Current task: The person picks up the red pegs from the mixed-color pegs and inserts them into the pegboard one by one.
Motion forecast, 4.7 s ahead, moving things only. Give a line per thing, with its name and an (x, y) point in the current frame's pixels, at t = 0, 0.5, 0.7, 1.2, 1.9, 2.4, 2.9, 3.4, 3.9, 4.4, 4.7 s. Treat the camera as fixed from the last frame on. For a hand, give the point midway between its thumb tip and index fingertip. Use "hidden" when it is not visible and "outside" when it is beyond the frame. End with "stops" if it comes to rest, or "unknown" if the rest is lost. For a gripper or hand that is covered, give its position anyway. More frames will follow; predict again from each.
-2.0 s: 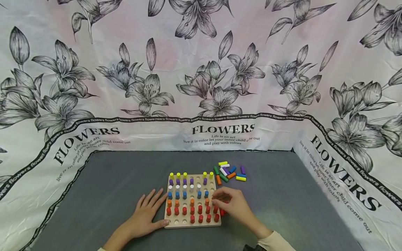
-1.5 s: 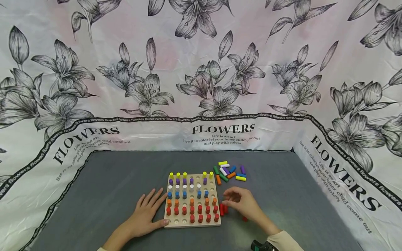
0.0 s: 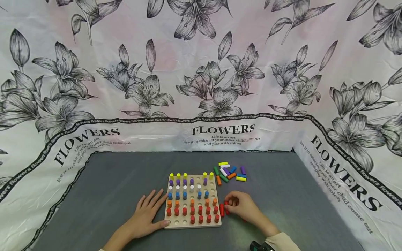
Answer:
red cylindrical peg: (226, 207) (226, 206) (227, 206) (227, 203) (227, 201) (225, 199) (220, 196) (210, 197) (198, 199) (189, 203) (185, 206)
right hand: (227, 203) (227, 203) (228, 203) (229, 200) (229, 199) (226, 196) (221, 195) (212, 195) (200, 197) (191, 200) (187, 203)

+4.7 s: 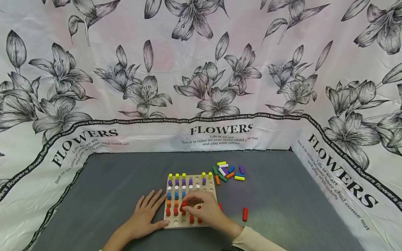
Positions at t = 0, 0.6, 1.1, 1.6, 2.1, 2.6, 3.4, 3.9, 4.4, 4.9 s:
red cylindrical peg: (183, 206) (183, 215) (183, 218) stops
right hand: (186, 203) (184, 212) (184, 216) (185, 218) (185, 218) (185, 219) (189, 214) (202, 200) (215, 196) (221, 201)

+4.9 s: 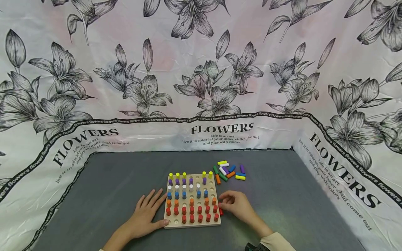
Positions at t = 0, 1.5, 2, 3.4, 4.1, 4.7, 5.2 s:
red cylindrical peg: (221, 210) (221, 206) (222, 202) (221, 198) (217, 195) (212, 195) (204, 197)
right hand: (221, 200) (221, 201) (222, 200) (223, 197) (220, 195) (214, 194) (206, 196)

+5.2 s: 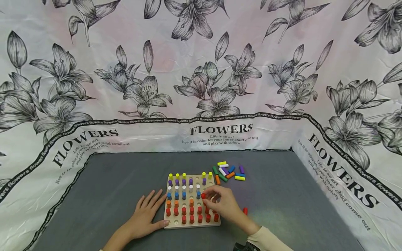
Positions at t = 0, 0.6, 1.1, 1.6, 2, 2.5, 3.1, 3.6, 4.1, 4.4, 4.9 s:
red cylindrical peg: (203, 197) (194, 202) (186, 207) (181, 210) (178, 214) (176, 217) stops
right hand: (206, 196) (195, 202) (188, 206) (183, 210) (180, 214) (178, 216) stops

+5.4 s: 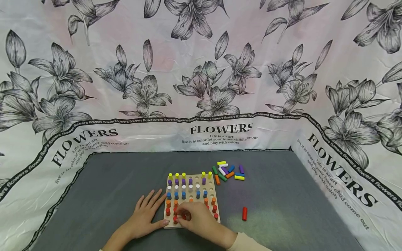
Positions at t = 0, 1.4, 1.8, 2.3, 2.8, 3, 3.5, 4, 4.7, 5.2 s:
right hand: (179, 216) (202, 199) (214, 192) (228, 190) (239, 192) (241, 196) (243, 205) (245, 209) (240, 209) (240, 209)

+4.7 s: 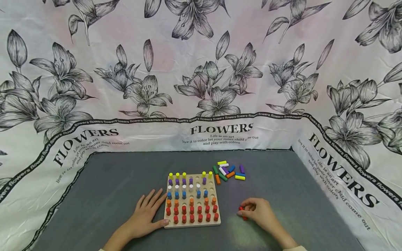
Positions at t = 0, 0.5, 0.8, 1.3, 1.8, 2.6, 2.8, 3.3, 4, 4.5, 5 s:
red cylindrical peg: (242, 212) (241, 211) (239, 208) (232, 202) (221, 198) (198, 200) (194, 201) (183, 205) (172, 208) (167, 213) (166, 218)
right hand: (241, 209) (240, 209) (239, 206) (233, 201) (222, 199) (200, 200) (195, 201) (185, 204) (176, 207) (170, 212) (169, 216)

